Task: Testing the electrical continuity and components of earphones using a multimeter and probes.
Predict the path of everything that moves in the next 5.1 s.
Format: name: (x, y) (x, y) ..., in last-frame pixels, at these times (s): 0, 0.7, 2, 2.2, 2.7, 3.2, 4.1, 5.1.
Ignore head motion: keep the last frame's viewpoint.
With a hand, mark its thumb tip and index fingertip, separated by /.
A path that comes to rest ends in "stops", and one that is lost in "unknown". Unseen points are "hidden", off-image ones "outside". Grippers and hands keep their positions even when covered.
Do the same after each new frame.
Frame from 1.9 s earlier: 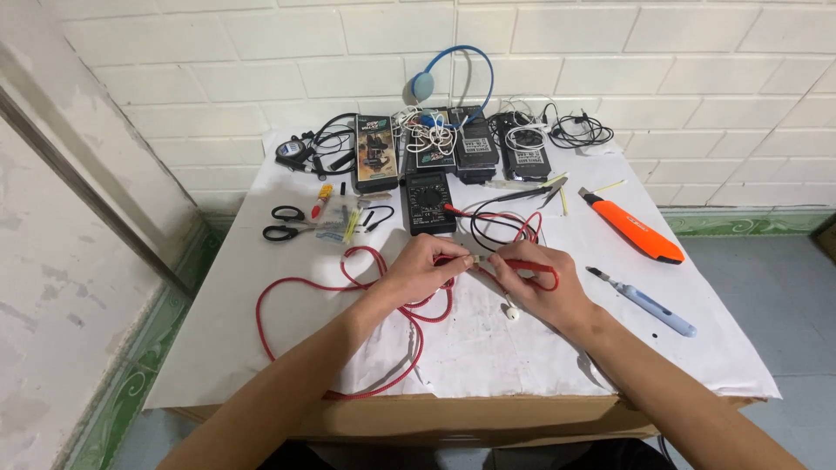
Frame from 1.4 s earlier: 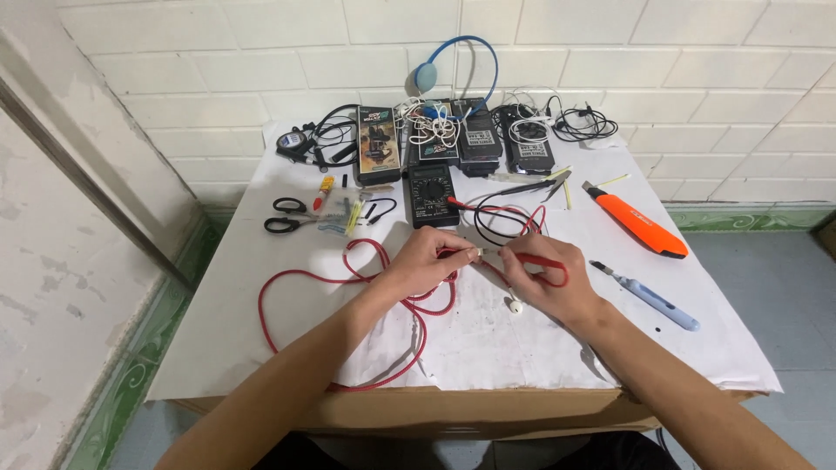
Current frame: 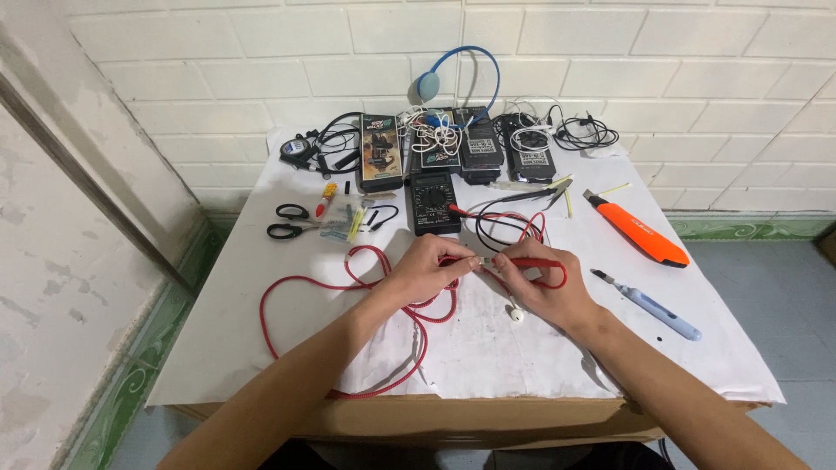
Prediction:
red-corded earphones with white earbuds: (413, 312) (413, 311) (412, 314) (407, 311) (404, 310) (373, 306) (378, 299) (367, 290)
red multimeter probe: (529, 262) (534, 261) (523, 268) (575, 247) (553, 225) (516, 234) stops
left hand: (474, 263)/(484, 263) (474, 264)/(485, 264) (474, 263)/(483, 264) (473, 255)/(481, 258) (438, 202)/(453, 221) (473, 299)/(478, 291) (477, 299)/(485, 301) (471, 302)/(477, 308)
right hand: (500, 263)/(501, 262) (503, 262)/(504, 260) (498, 261)/(500, 261) (548, 224)/(549, 225) (566, 257)/(579, 224) (631, 279)/(640, 246) (591, 203)/(603, 219) (592, 168)/(580, 174)

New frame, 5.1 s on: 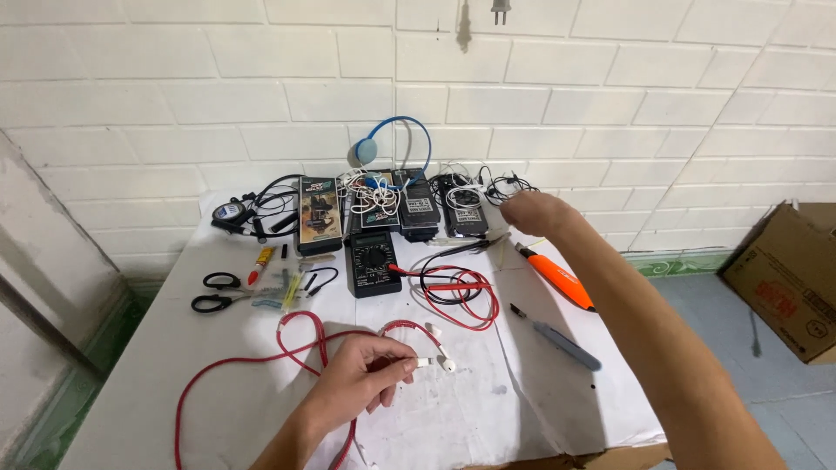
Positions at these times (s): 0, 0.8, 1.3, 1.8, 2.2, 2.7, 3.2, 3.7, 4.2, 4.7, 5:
red-corded earphones with white earbuds: (307, 362) (323, 375) (335, 373) (338, 372) (338, 373) (335, 369) (332, 368) (327, 380) stops
yellow cotton swab: (507, 227) (504, 418) (487, 369) (481, 379) (480, 384) (481, 383) (482, 378) (469, 361) (464, 368) stops
left hand: (416, 364)/(424, 370) (433, 394)/(434, 398) (436, 386)/(435, 396) (439, 383)/(440, 380) (442, 385)/(436, 389) (440, 386)/(440, 388) (442, 393)/(448, 390) (434, 393)/(429, 403) (435, 396)/(432, 399) stops
right hand: (525, 220)/(515, 225) (482, 420)/(472, 409) (467, 385)/(459, 373) (466, 390)/(459, 385) (465, 397)/(459, 389) (465, 396)/(459, 389) (467, 392)/(461, 389) (459, 378)/(463, 375) (449, 386)/(451, 381) stops

